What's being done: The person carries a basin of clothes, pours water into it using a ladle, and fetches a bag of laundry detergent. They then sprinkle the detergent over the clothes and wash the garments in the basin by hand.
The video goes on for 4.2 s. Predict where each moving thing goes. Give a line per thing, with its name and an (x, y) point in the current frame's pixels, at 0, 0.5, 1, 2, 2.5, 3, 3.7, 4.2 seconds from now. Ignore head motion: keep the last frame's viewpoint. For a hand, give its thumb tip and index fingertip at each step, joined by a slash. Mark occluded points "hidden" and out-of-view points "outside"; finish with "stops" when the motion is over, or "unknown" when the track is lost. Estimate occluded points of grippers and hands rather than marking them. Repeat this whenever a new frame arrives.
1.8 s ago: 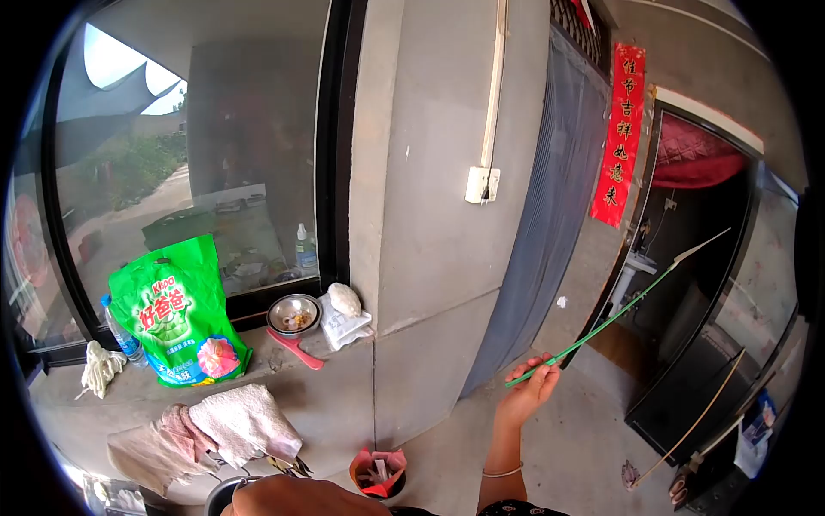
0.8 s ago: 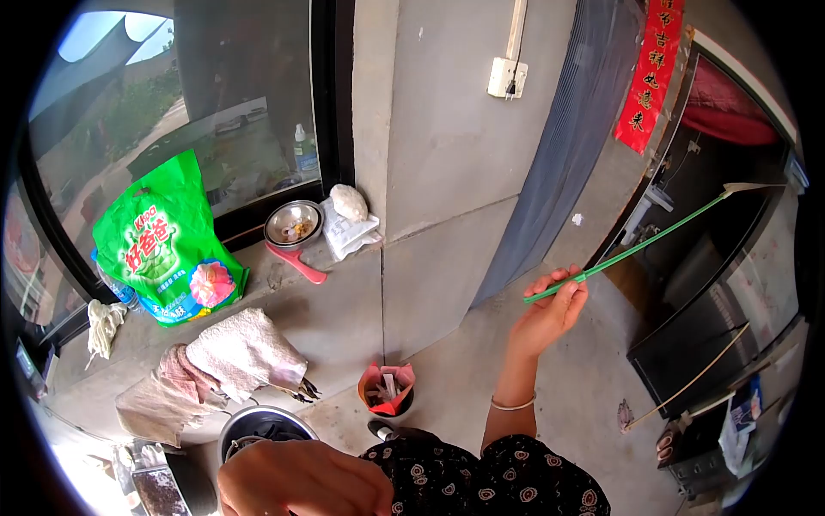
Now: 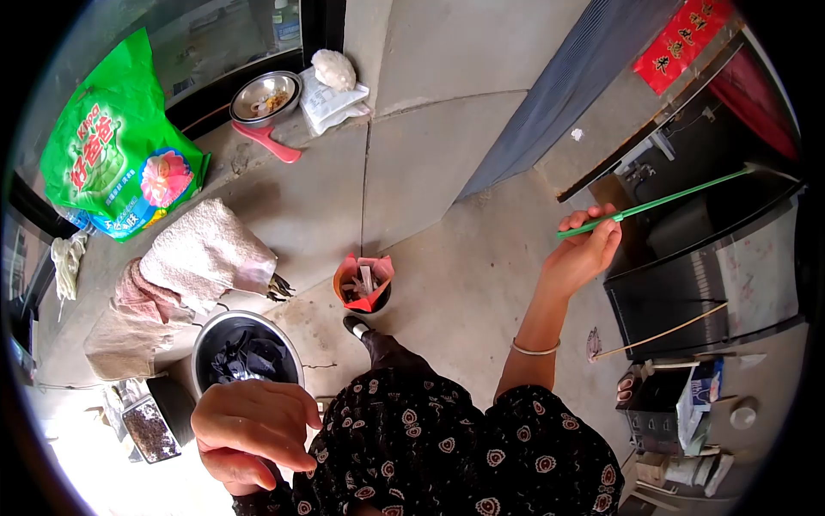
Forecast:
green fly swatter: (683, 193) (627, 147) (630, 97) (747, 95) (729, 43) (714, 10) hidden hidden
left hand: (268, 489)/(309, 462) (253, 413)/(275, 396) (312, 352)/(326, 339) (328, 404)/(342, 384) (307, 438)/(315, 421) (304, 448)/(312, 432) (302, 439)/(309, 425) (296, 423)/(304, 408)
right hand: (614, 219)/(607, 205) (570, 181)/(561, 171) (566, 138)/(559, 130) (645, 120)/(638, 98) (595, 129)/(575, 99) (557, 149)/(543, 111) unknown

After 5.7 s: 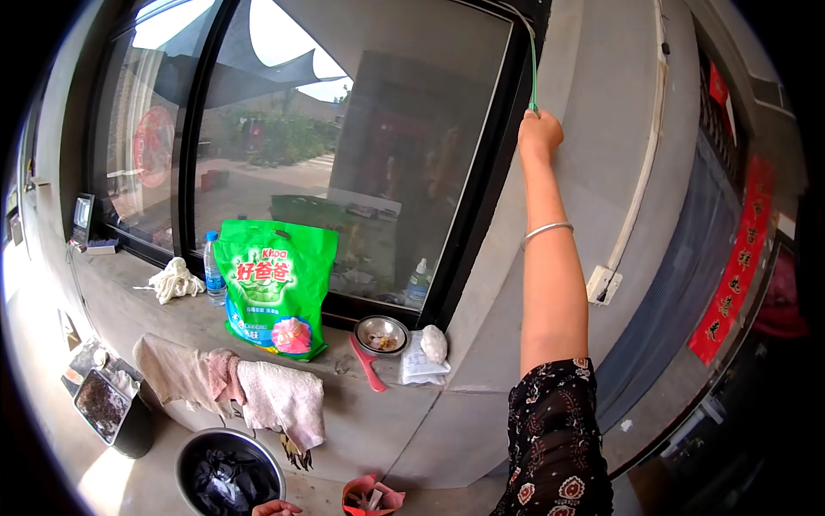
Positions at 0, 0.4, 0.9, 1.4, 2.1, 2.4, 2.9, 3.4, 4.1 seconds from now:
green fly swatter: (534, 58) (545, 57) (504, 83) (399, 237) (365, 367) (368, 364) (370, 408) stops
left hand: (289, 512)/(299, 513) outside outside outside outside outside outside (220, 515)/(212, 507) (206, 489)/(190, 484)
right hand: (527, 110)/(525, 119) (540, 110)/(536, 117) (519, 140)/(514, 143) (435, 324)/(433, 316) (424, 409)/(425, 398) (425, 404)/(429, 392) (401, 402)/(408, 389) (248, 486)/(242, 481) (234, 470)/(231, 464)

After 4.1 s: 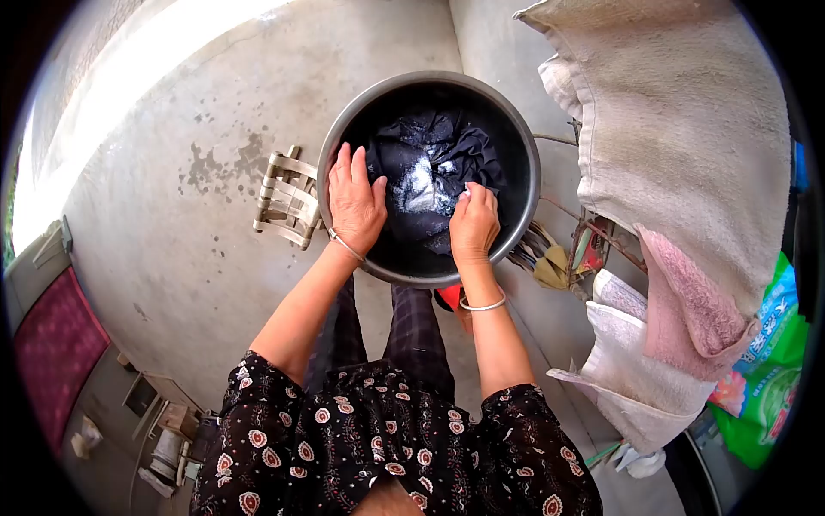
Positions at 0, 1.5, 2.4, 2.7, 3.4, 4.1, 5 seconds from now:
dark navy garment: (428, 174) (438, 186) (424, 198) (435, 192) (431, 178) (425, 176) (423, 199)
left hand: (383, 179)/(367, 147) (422, 181)/(421, 161) (413, 223)/(413, 200) (421, 180)/(417, 165) (375, 149)/(389, 148) (376, 161)/(351, 140) (428, 166)/(420, 152)
right hand: (461, 195)/(470, 186) (427, 184)/(443, 161) (422, 223)/(438, 206) (432, 181)/(439, 170) (490, 163)/(506, 152) (493, 148)/(498, 144) (431, 166)/(441, 152)

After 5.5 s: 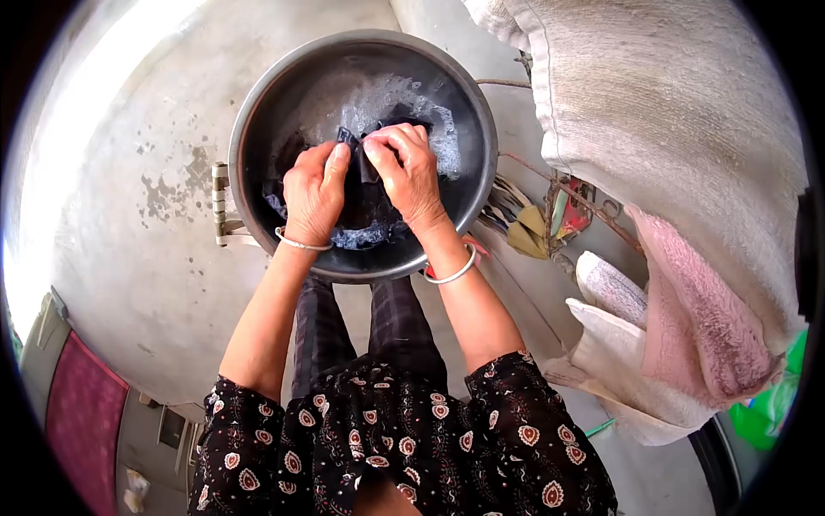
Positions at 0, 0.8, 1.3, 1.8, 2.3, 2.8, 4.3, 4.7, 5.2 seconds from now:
dark navy garment: (361, 187) (364, 165) (359, 161) (345, 185) (363, 186) (353, 173) (350, 176) (348, 199) (321, 206)
left hand: (343, 149)/(337, 152) (305, 119)/(303, 130) (293, 146)/(265, 137) (343, 191)/(331, 172) (343, 119)/(335, 121) (353, 199)/(347, 186) (359, 188)/(350, 176) (347, 126)/(341, 124) (331, 211)/(318, 189)
right hand: (366, 149)/(374, 145) (406, 127)/(437, 105) (433, 102)/(438, 92) (340, 203)/(354, 171) (361, 118)/(372, 117) (351, 210)/(363, 195) (356, 189)/(364, 171) (369, 124)/(381, 125) (330, 213)/(345, 191)

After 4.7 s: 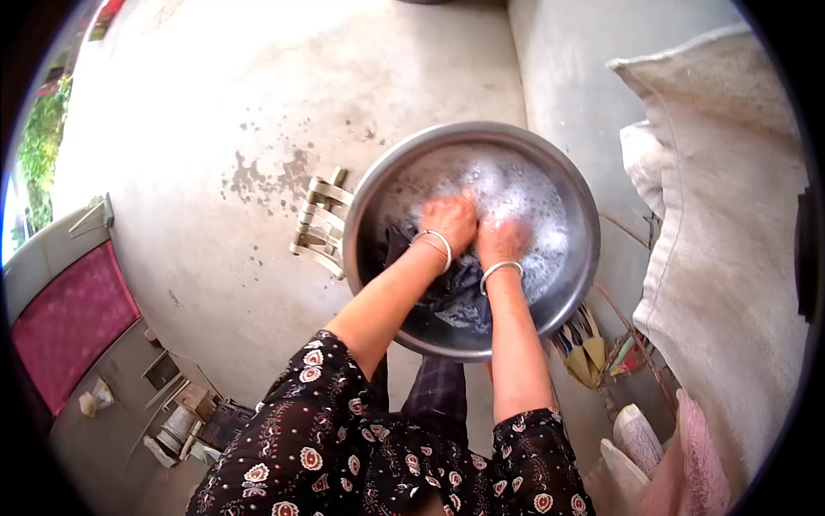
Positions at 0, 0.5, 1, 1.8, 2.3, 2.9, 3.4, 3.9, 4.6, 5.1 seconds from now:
dark navy garment: (445, 277) (431, 291) (458, 280) (438, 258) (439, 267) (460, 261) (472, 261) (477, 258) (457, 269) (458, 289)
left hand: (468, 210)/(461, 205) (437, 297)/(434, 274) (457, 213)/(455, 202) (461, 268)/(459, 251) (460, 221)/(446, 222) (465, 237)/(461, 220) (421, 220)/(413, 224) (468, 206)/(453, 183) (475, 222)/(463, 211) (458, 276)/(449, 268)
right hand: (486, 214)/(495, 217) (439, 302)/(457, 286) (475, 213)/(488, 222) (475, 253)/(486, 240) (493, 227)/(496, 229) (474, 235)/(485, 230) (519, 242)/(552, 232) (560, 211)/(551, 208) (477, 232)/(493, 219) (471, 278)/(492, 257)

